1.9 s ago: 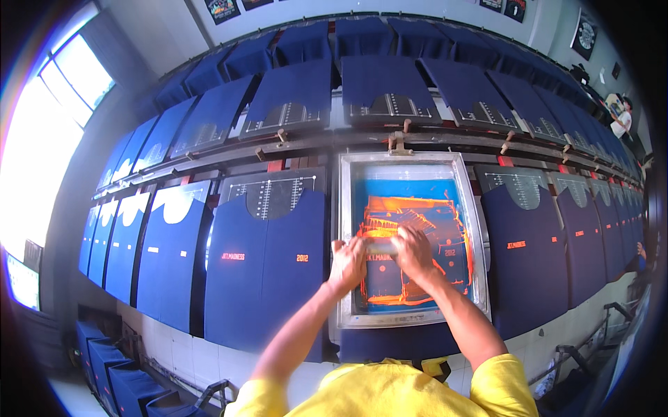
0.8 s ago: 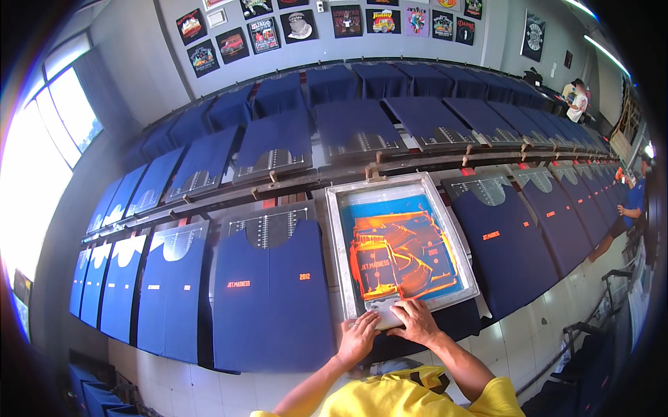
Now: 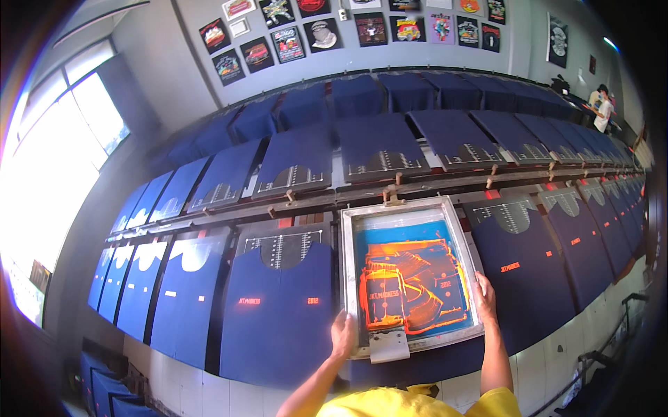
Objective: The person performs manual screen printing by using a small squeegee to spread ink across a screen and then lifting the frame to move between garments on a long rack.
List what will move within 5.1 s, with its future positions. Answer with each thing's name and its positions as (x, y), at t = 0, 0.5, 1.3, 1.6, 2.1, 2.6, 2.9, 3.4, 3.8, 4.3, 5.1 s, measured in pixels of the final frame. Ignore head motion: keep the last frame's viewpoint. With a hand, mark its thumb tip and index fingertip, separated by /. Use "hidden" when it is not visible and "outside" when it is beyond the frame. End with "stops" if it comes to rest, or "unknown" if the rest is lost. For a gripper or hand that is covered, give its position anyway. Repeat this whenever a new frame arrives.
metal screen printing frame with blue mesh: (410, 274) (399, 276) (304, 290) (296, 285) (298, 286) (295, 285) (299, 287) (299, 287) (295, 287) (293, 286) (276, 287)
small metal-handled squeegee: (389, 345) (389, 345) (389, 345) (389, 345) (389, 345) (389, 345) (255, 346) (261, 334) (266, 280) (259, 275) (260, 341)
left hand: (353, 313)/(349, 306) (332, 319)/(326, 310) (239, 316)/(243, 311) (234, 311)/(239, 307) (233, 312)/(239, 309) (229, 311)/(235, 308) (217, 338)/(223, 341) (264, 356)/(278, 364) (267, 357)/(272, 367) (268, 355)/(271, 366) (234, 351)/(234, 336)
right hand: (479, 283)/(479, 273) (490, 294)/(478, 282) (369, 315)/(369, 304) (354, 305)/(356, 294) (354, 306)/(357, 295) (332, 310)/(342, 297) (264, 362)/(263, 339) (267, 343)/(261, 329) (274, 291)/(274, 279) (268, 285)/(267, 274) (271, 347)/(265, 336)

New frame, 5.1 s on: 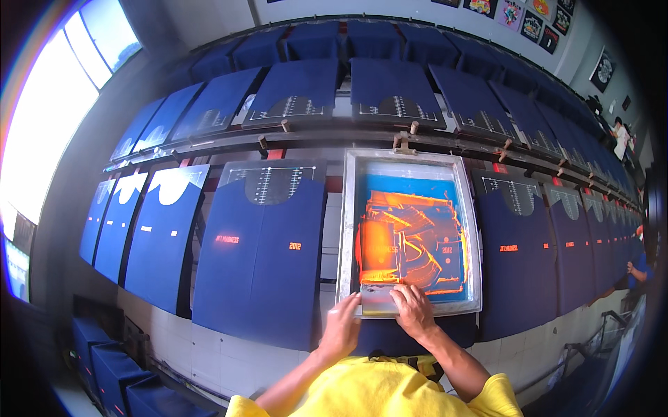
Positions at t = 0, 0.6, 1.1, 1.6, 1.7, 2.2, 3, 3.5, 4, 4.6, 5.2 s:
small metal-handled squeegee: (379, 299) (399, 255) (401, 234) (385, 293) (384, 300) (381, 305) (381, 305) (384, 300) (381, 281) (382, 305) (377, 292)
left hand: (357, 317)/(359, 298) (375, 326)/(382, 331) (378, 319)/(381, 333) (378, 319)/(383, 331) (377, 320)/(384, 330) (331, 296)/(331, 291) (329, 279)/(328, 269) (365, 315)/(376, 301) (364, 294)/(372, 278) (368, 312)/(374, 297) (364, 300)/(370, 285)
right hand: (397, 305)/(393, 293) (407, 266)/(411, 255) (408, 247)/(414, 236) (399, 305)/(398, 287) (395, 314)/(396, 295) (440, 286)/(450, 267) (472, 269)/(477, 252) (398, 318)/(393, 297) (395, 285)/(391, 277) (400, 307)/(393, 294) (397, 295)/(390, 283)

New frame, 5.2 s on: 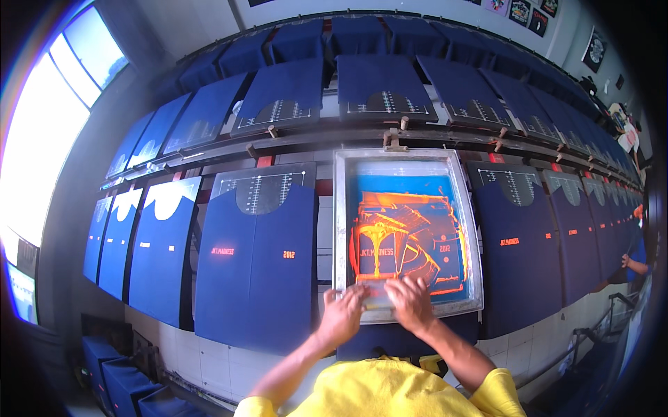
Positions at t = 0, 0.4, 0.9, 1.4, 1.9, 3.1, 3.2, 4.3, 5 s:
metal screen printing frame with blue mesh: (405, 234) (405, 234) (405, 234) (405, 234) (406, 232) (264, 247) (259, 246) (249, 235) (249, 233)
small metal-handled squeegee: (377, 294) (383, 237) (384, 299) (379, 306) (236, 320) stops
left hand: (364, 303)/(370, 288) (365, 241)/(370, 234) (371, 309)/(374, 295) (366, 320)/(371, 307) (332, 279)/(326, 267) (208, 281)/(211, 269) (205, 280)/(208, 268) (197, 261)/(203, 255) (181, 267)/(187, 262)
right hand: (398, 296)/(390, 284) (396, 239)/(394, 234) (400, 300)/(394, 289) (378, 328)/(390, 302) (478, 259)/(475, 248) (362, 292)/(362, 273) (356, 291)/(356, 272) (310, 270)/(318, 255) (261, 282)/(268, 265)

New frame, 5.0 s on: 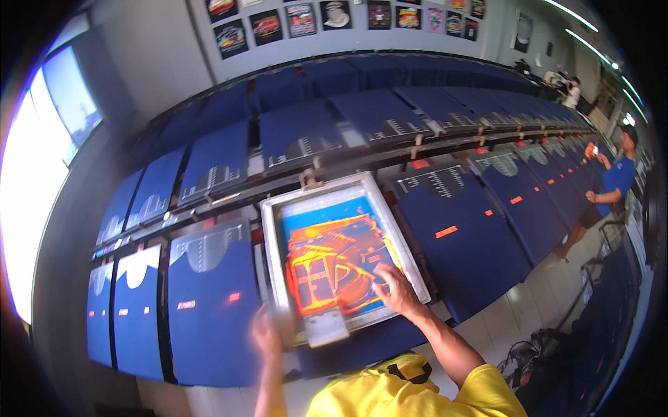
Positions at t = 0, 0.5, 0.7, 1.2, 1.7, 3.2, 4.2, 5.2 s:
small metal-handled squeegee: (326, 326) (328, 312) (331, 287) (310, 255) (327, 313) (320, 281) (328, 306) (190, 345)
left hand: (267, 315)/(269, 309) (329, 338)/(344, 340) (334, 332)/(346, 337) (333, 337)/(342, 347) (334, 336)/(341, 343) (300, 291)/(305, 278) (313, 318)/(315, 303) (288, 304)/(285, 298)
right hand: (374, 289)/(377, 271) (343, 318)/(332, 307) (336, 292)/(330, 282) (320, 260)/(316, 251) (341, 318)/(331, 305) (329, 282)/(326, 277) (339, 305)/(331, 298) (414, 254)/(412, 245)

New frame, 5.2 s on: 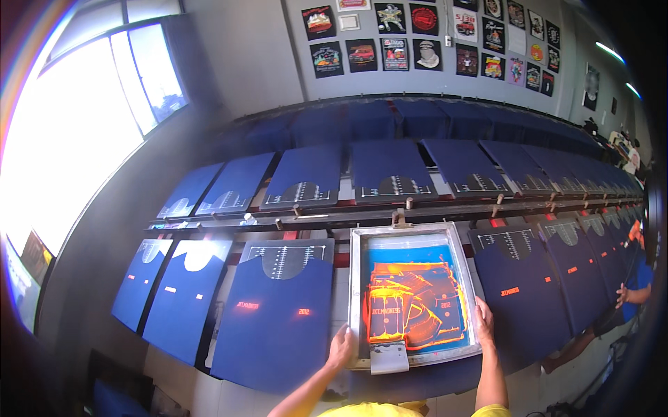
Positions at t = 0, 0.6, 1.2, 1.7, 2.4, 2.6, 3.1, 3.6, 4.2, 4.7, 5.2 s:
metal screen printing frame with blue mesh: (411, 293) (400, 293) (292, 304) (279, 297) (281, 296) (284, 296) (284, 297) (284, 297) (278, 295) (280, 295) (271, 297)
small metal-handled squeegee: (389, 358) (389, 358) (389, 358) (389, 358) (389, 358) (389, 358) (262, 350) (269, 334) (274, 285) (266, 338) (264, 329)
left hand: (350, 330)/(346, 324) (335, 329)/(329, 322) (234, 325)/(238, 322) (221, 310)/(227, 310) (222, 312)/(227, 310) (224, 313)/(227, 309) (203, 336)/(210, 340) (247, 357)/(258, 366) (247, 357)/(249, 368) (250, 356)/(252, 366) (234, 329)/(238, 320)
right hand: (477, 305)/(475, 297) (490, 309)/(475, 301) (366, 334)/(365, 321) (336, 315)/(337, 307) (326, 322)/(332, 312) (324, 323)/(331, 311) (246, 360)/(249, 340) (250, 334)/(246, 322) (264, 292)/(261, 283) (254, 343)/(247, 329) (261, 330)/(254, 321)

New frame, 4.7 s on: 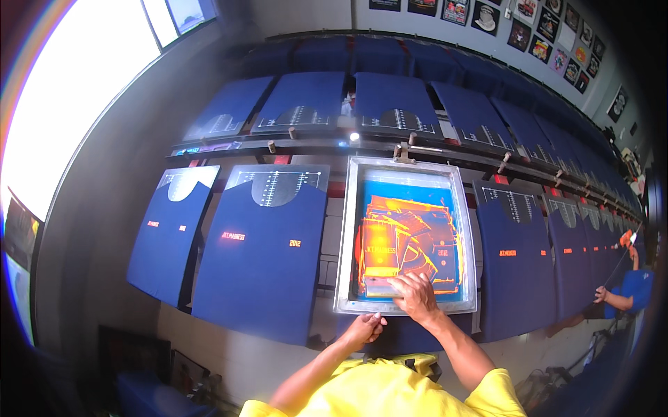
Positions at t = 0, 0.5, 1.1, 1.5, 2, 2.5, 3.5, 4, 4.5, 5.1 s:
metal screen printing frame with blue mesh: (406, 235) (407, 238) (407, 238) (407, 238) (407, 238) (407, 238) (408, 237) (409, 233) (346, 240) (254, 225)
small metal-handled squeegee: (382, 287) (383, 273) (377, 301) (379, 234) (377, 263) (386, 251) (381, 306) stops
left hand: (379, 313)/(382, 324) (365, 283)/(370, 271) (362, 309)/(368, 294) (363, 240)/(368, 231) (361, 272)/(367, 260) (367, 255)/(374, 245) (341, 274)/(333, 261) (351, 268)/(338, 258) (275, 275)/(271, 264) (207, 242)/(212, 239)
right hand: (396, 297)/(391, 281) (396, 279)/(390, 269) (391, 304)/(385, 294) (392, 244)/(388, 237) (392, 272)/(386, 263) (399, 255)/(396, 249) (464, 268)/(474, 255) (484, 262)/(480, 251) (446, 282)/(444, 262) (324, 250)/(333, 240)

